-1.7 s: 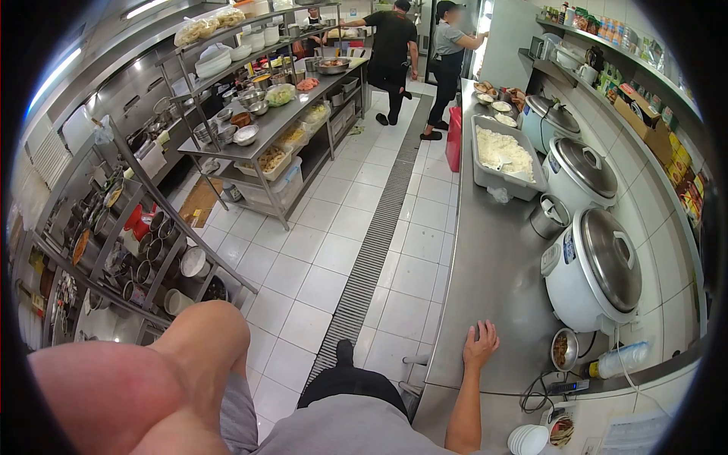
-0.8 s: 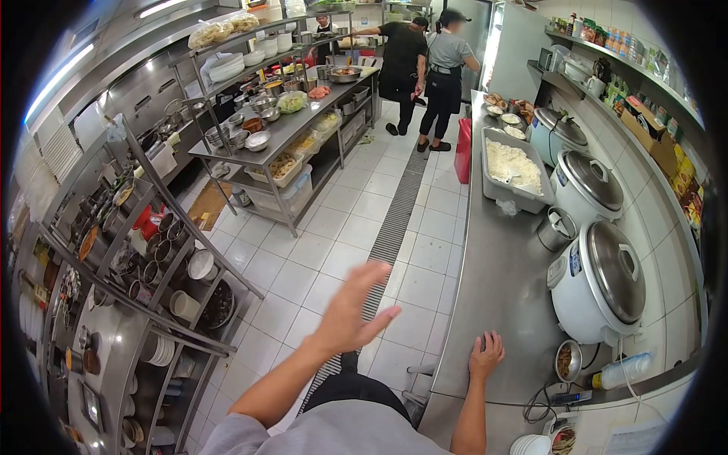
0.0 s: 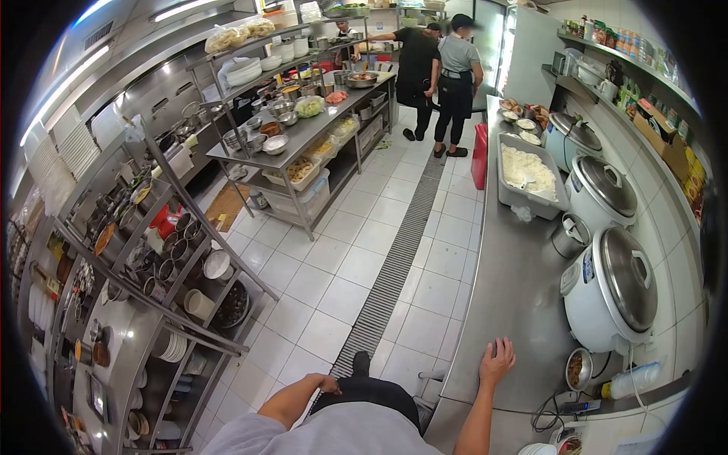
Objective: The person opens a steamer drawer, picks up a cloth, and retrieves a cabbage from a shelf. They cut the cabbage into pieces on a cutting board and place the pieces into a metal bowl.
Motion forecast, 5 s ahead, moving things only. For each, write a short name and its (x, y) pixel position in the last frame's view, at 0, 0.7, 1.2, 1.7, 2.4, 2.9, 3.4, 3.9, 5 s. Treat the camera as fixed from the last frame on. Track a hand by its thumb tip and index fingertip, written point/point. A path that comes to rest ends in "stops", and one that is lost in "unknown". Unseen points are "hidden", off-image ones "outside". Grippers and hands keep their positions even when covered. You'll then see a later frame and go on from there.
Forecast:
left hand: (342, 398)/(341, 393) (349, 388)/(346, 386) (348, 356)/(343, 351) (359, 296)/(354, 296) (373, 234)/(367, 238) (384, 212)/(382, 216) (403, 136)/(400, 139) (406, 138)/(403, 141) (419, 92)/(417, 94)
right hand: (490, 347)/(498, 341) (491, 346)/(498, 341) (436, 351)/(444, 339) (411, 317)/(423, 321) (429, 237)/(434, 240) (449, 202)/(450, 206) (456, 179)/(455, 184) (467, 141)/(468, 144) (462, 124)/(462, 126)

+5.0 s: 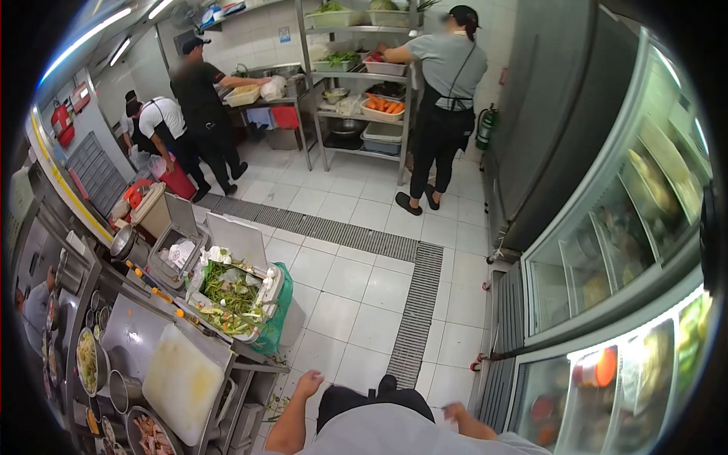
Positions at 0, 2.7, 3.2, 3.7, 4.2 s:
pale green cabbage: (383, 9) (378, 4) outside (361, 9) (356, 87)
left hand: (323, 379)/(319, 374) (312, 122)/(313, 126) (319, 125)/(320, 129) (333, 105)/(335, 108) (357, 79)/(369, 92)
right hand: (439, 413)/(437, 410) outside/(386, 1) outside (361, 5)/(367, 5) (350, 84)/(367, 92)

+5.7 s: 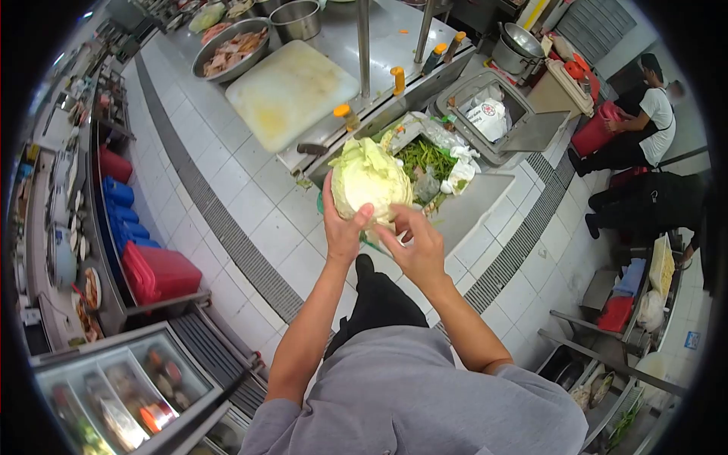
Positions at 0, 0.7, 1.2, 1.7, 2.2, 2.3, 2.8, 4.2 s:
pale green cabbage: (370, 182) (240, 93) (245, 78) (259, 85) (259, 85) (259, 86) (267, 82) (262, 77)
long knife with yellow-orange handle: (346, 116) (346, 116) (346, 116) (346, 116) (351, 118) (343, 105) (286, 131) (248, 86)
left hand: (370, 204)/(337, 170) (210, 97)/(228, 91) (234, 72)/(243, 71) (250, 72)/(257, 75) (249, 75)/(256, 77) (249, 77)/(255, 77) (253, 75)/(266, 75) (254, 78)/(258, 71)
right hand: (384, 228)/(398, 211) (402, 180)/(413, 175) (308, 155)/(322, 160) (305, 152)/(315, 158) (348, 108)/(355, 119) (346, 104)/(352, 111) (247, 166)/(279, 154) (231, 114)/(236, 114)

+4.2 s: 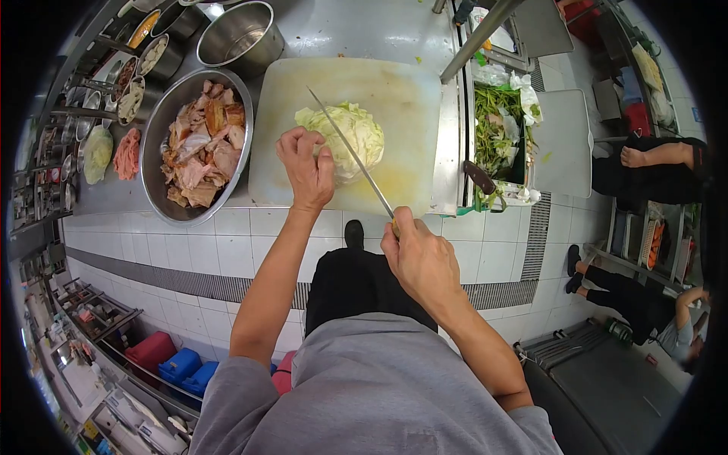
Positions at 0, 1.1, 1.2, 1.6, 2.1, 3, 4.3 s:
long knife with yellow-orange handle: (366, 173) (339, 156) (337, 153) (346, 168) (347, 165) (345, 164) (533, 229)
left hand: (327, 151)/(322, 137) (324, 156)/(324, 138) (324, 155)/(323, 138) (317, 51)/(316, 35) (351, 65)/(362, 52) (351, 132)/(352, 127) (355, 142)/(363, 115)
right hand: (391, 231)/(404, 225) (378, 216)/(391, 215) (375, 213)/(388, 212) (375, 214)/(387, 214) (375, 213)/(386, 211) (368, 196)/(375, 191) (524, 255)/(534, 253)

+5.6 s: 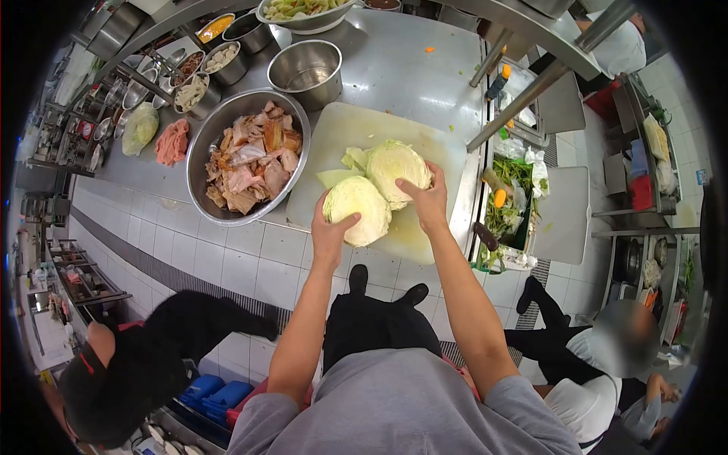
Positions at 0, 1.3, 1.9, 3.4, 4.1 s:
pale green cabbage: (377, 191) (339, 244) (334, 267) (287, 309) (335, 296)
loose cabbage leaf scrap: (355, 158) (355, 158) (504, 185) hidden hidden
left hand: (357, 217)/(328, 191) (311, 240)/(328, 224) (306, 252)/(330, 238) (260, 291)/(284, 274) (314, 273)/(334, 271)
right hand: (399, 181)/(421, 162) (383, 228)/(384, 199) (509, 196)/(509, 185) (344, 173)/(366, 140) (419, 293)/(437, 268)

